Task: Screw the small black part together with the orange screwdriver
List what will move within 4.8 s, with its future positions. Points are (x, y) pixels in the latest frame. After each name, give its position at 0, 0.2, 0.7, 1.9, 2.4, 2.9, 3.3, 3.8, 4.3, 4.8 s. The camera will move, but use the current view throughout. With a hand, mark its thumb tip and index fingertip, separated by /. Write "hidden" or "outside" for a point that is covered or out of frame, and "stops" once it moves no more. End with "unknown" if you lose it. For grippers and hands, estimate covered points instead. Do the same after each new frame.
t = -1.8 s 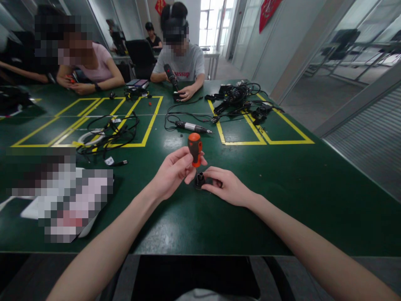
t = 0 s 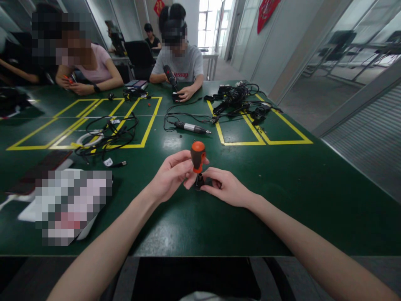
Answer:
left hand: (196, 163)/(203, 162) (203, 170)/(204, 164) (201, 172)/(202, 164) (199, 164)/(204, 162) (200, 168)/(205, 162) (197, 164)/(206, 161) (198, 166)/(207, 159) (197, 164)/(205, 161) stops

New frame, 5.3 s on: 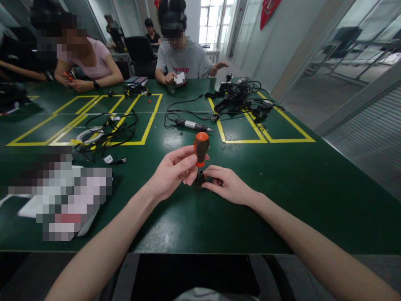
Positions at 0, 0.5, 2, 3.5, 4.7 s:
orange and black screwdriver: (201, 152) (198, 153) (197, 151) (194, 148) (195, 147)
left hand: (200, 156)/(208, 153) (198, 158)/(200, 155) (197, 152)/(203, 152) (200, 156)/(200, 152) (196, 150)/(200, 148)
right hand: (200, 185)/(198, 181) (200, 187)/(196, 178) (201, 187)/(197, 178) (202, 185)/(201, 177) (215, 184)/(206, 178)

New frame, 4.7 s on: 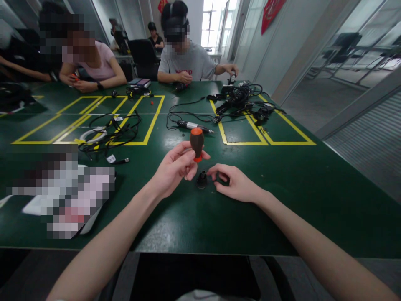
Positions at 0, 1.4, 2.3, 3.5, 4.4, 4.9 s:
left hand: (199, 151)/(202, 149) (198, 151)/(201, 153) (201, 155)/(199, 153) (204, 163)/(203, 155) (200, 153)/(206, 152) (197, 156)/(203, 149)
right hand: (216, 185)/(207, 179) (215, 175)/(214, 178) (214, 174)/(213, 179) (212, 173)/(206, 176) (219, 174)/(210, 177) (215, 175)/(207, 177)

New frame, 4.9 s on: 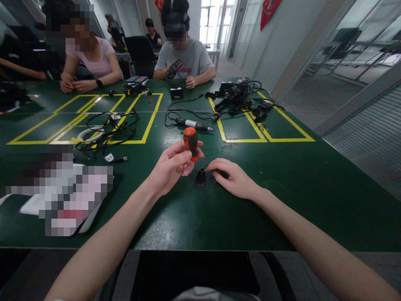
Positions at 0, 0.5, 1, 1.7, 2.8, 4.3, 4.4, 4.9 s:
right hand: (214, 173)/(206, 175) (214, 173)/(205, 175) (211, 172)/(204, 174) (212, 174)/(204, 174) (202, 184)/(199, 176) stops

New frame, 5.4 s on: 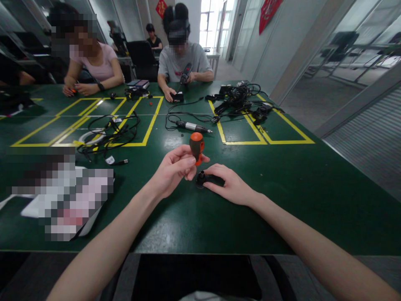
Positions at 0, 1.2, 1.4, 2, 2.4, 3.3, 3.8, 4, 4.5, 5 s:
orange and black screwdriver: (197, 151) (196, 151) (197, 150) (197, 150) (198, 152) (196, 148) (174, 138) (179, 149) (186, 174) (182, 181)
small black plastic part: (206, 179) (206, 178) (206, 178) (206, 179) (205, 179) (205, 178) (203, 178) (204, 178) (211, 172) (214, 178)
left hand: (199, 159)/(199, 156) (197, 155)/(201, 156) (196, 153)/(205, 150) (196, 155)/(203, 155) (196, 154)/(200, 156) (198, 153)/(202, 153) (182, 139)/(172, 143) (185, 146)/(175, 149) (194, 168)/(191, 169) (206, 177)/(210, 164)
right hand: (204, 184)/(200, 179) (204, 184)/(200, 179) (204, 184)/(200, 179) (204, 184)/(200, 178) (204, 184)/(200, 179) (204, 185)/(200, 178) (198, 187)/(202, 180) (199, 187)/(200, 180) (208, 180)/(209, 174) (213, 175)/(211, 177)

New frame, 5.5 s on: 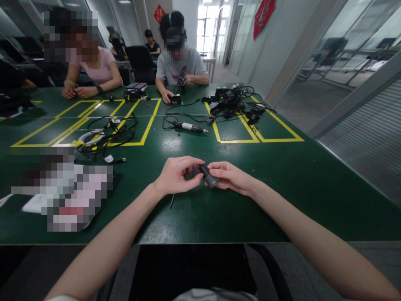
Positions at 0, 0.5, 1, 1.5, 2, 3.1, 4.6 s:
orange and black screwdriver: (179, 176) (179, 176) (179, 176) (179, 176) (179, 176) (168, 147) (181, 147)
small black plastic part: (209, 176) (209, 175) (208, 174) (208, 174) (208, 173) (197, 178) (199, 176)
left hand: (201, 174)/(204, 166) (200, 174)/(204, 165) (201, 173)/(203, 165) (201, 173)/(201, 169) (202, 172)/(202, 167) (170, 136)/(166, 127) (185, 154)/(174, 122)
right hand: (207, 172)/(206, 177) (208, 170)/(206, 176) (204, 171)/(204, 179) (202, 171)/(204, 179) (202, 170)/(201, 177) (195, 185)/(195, 175) (196, 185)/(195, 178)

